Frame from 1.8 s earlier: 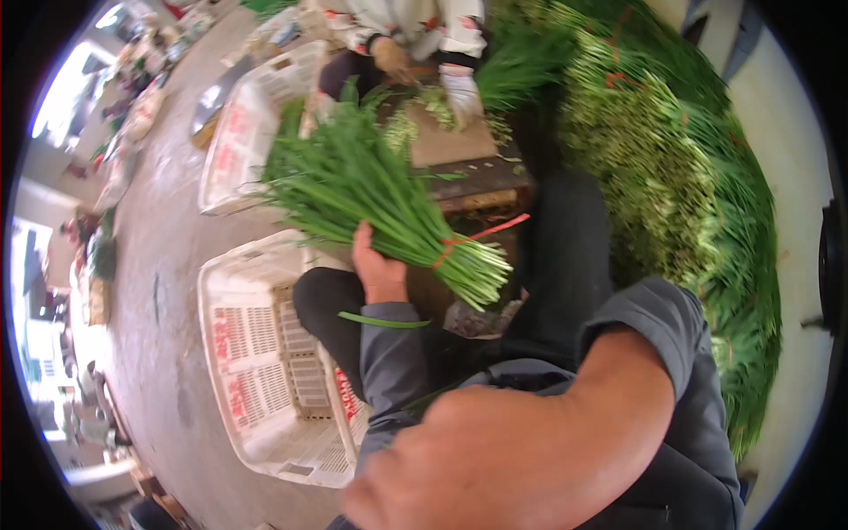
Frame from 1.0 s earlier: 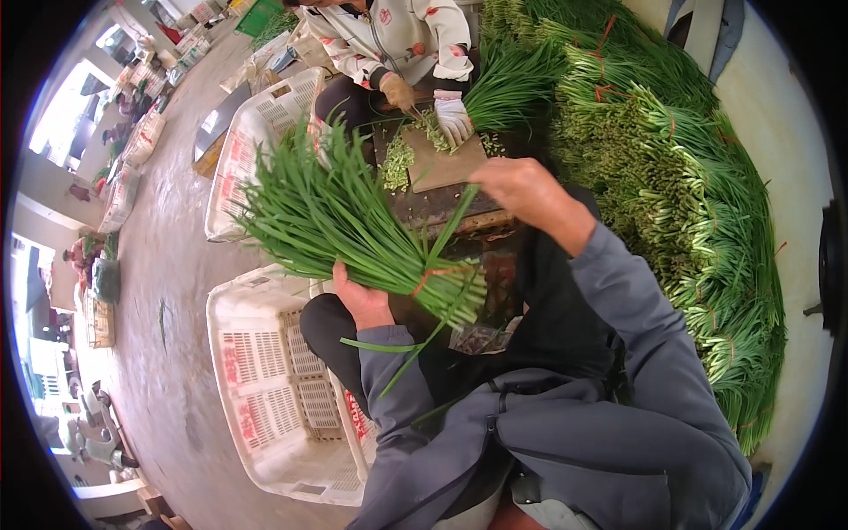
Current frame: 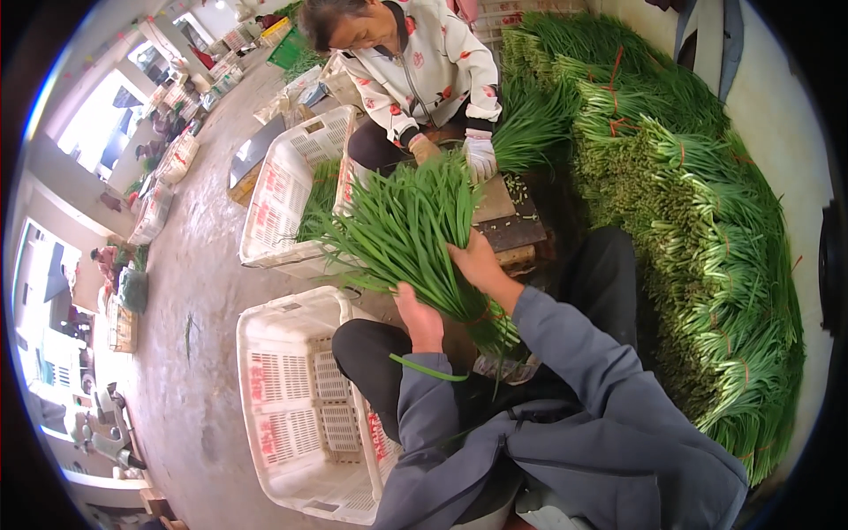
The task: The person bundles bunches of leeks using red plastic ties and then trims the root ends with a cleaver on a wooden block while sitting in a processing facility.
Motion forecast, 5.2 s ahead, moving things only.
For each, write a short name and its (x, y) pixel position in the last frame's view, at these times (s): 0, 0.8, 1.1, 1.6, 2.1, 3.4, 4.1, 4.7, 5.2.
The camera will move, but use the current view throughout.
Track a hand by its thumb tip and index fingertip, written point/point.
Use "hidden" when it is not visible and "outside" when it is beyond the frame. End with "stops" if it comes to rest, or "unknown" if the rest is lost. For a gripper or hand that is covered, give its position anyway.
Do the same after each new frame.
trimmed leek bunch with red tie: (427, 249) (432, 246) (441, 250) (449, 246) (440, 248) (423, 259) (432, 249) (423, 259) (422, 258)
single loose leek leaf: hidden hidden hidden hidden hidden (478, 350) (477, 345) (474, 350) (573, 188)
left hand: (418, 276)/(410, 261) (412, 279)/(407, 264) (408, 278)/(408, 265) (434, 272)/(422, 261) (428, 274)/(416, 262) (408, 276)/(400, 269) (407, 273)/(401, 263) (402, 275)/(399, 267) (400, 275)/(397, 264)
right hand: (449, 243)/(454, 228) (460, 250)/(465, 223) (467, 241)/(468, 220) (475, 241)/(476, 219) (481, 250)/(477, 230) (495, 270)/(491, 271) (474, 268)/(475, 260) (491, 291)/(483, 284) (520, 238)/(512, 245)

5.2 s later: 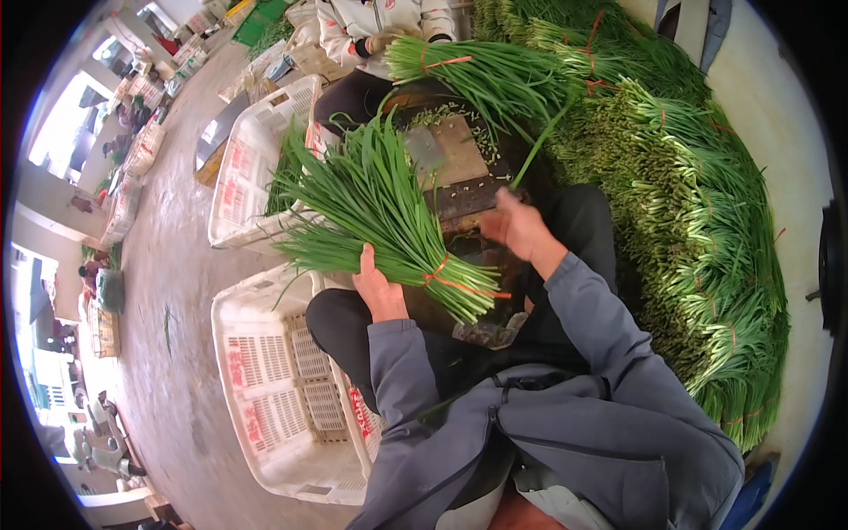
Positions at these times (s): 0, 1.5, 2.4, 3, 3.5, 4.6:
trimmed leek bunch with red tie: (384, 228) (416, 232) (414, 226) (394, 223) (390, 226) (407, 219)
left hand: (362, 247)/(359, 236) (417, 240)/(408, 226) (412, 242)/(400, 229) (405, 243)/(386, 231) (398, 242)/(382, 230) (418, 244)/(396, 228)
right hand: (485, 199)/(477, 207) (439, 250)/(451, 218) (450, 231)/(458, 210) (439, 244)/(449, 248) (442, 248)/(436, 236) (500, 222)/(507, 209)

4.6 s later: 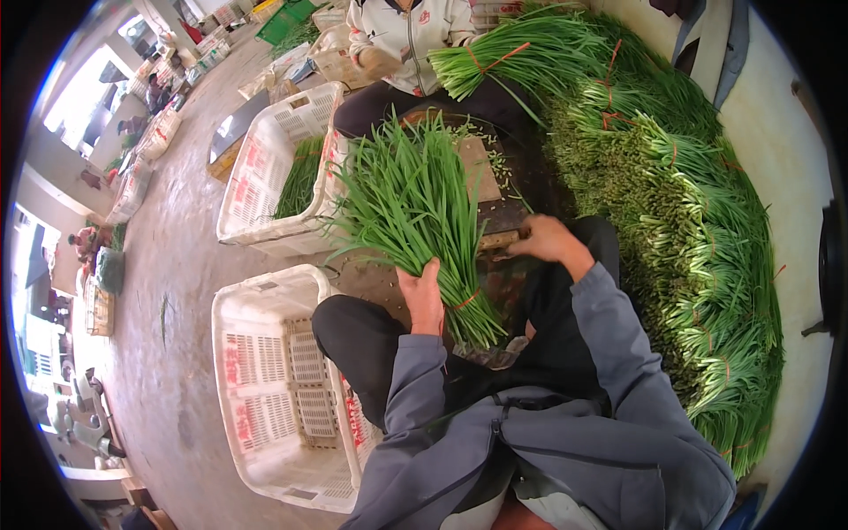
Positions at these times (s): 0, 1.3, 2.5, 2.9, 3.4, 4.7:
trimmed leek bunch with red tie: (427, 232) (445, 222) (462, 223) (464, 222) (469, 221) (471, 211)
left hand: (434, 258)/(414, 240) (453, 262)/(433, 245) (465, 264)/(439, 242) (469, 264)/(433, 239) (470, 263)/(435, 237) (469, 261)/(447, 237)
right hand: (516, 245)/(524, 232) (468, 183)/(468, 189) (472, 159)/(467, 153) (467, 175)/(461, 169) (477, 127)/(480, 125) (416, 299)/(422, 298)

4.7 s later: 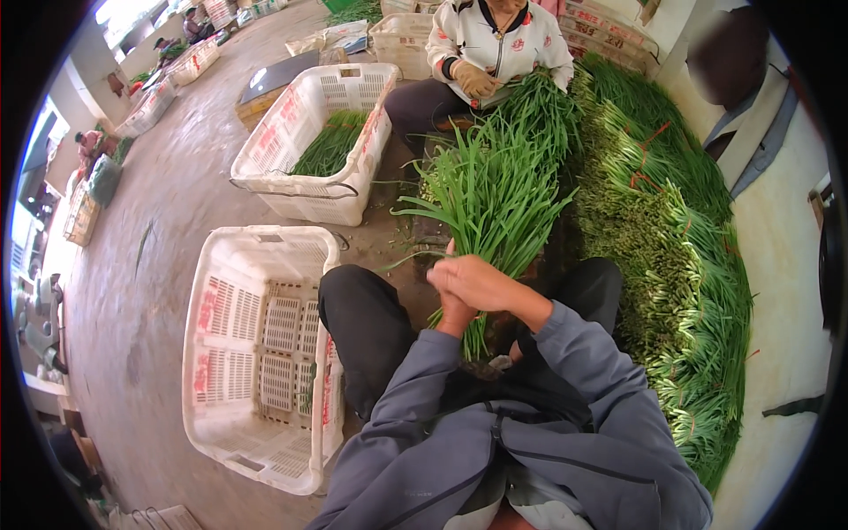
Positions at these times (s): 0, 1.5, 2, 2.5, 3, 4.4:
trimmed leek bunch with red tie: (490, 225) (462, 239) (270, 275) (292, 371) (301, 357) hidden
left hand: (476, 271)/(461, 243) (431, 228)/(457, 218) (248, 293)/(263, 266) (293, 377)/(265, 377) (300, 342)/(311, 350) (386, 263)/(373, 246)
right hand: (432, 291)/(435, 292) (505, 252)/(490, 255) (304, 345)/(277, 277) (363, 273)/(356, 236) (428, 271)/(421, 252) (701, 438)/(710, 412)

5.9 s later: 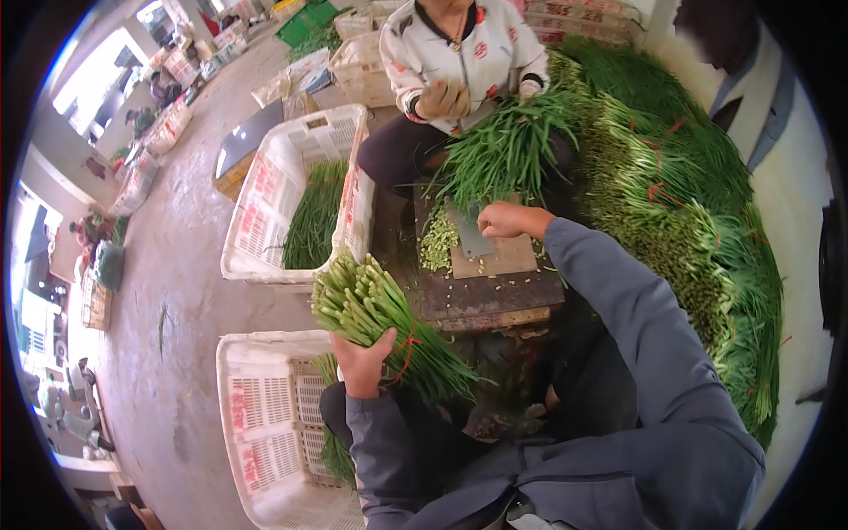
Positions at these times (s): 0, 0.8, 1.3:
untrimmed leek bunch with red tie: (391, 331) (437, 281) (415, 269)
steel cleaver: (472, 232) (480, 244) (485, 251)
left hand: (392, 329)/(354, 297) (405, 299)/(335, 278) (395, 304)/(316, 286)
right hand: (484, 235)/(481, 228) (479, 178)/(472, 178) (514, 220)/(510, 214)

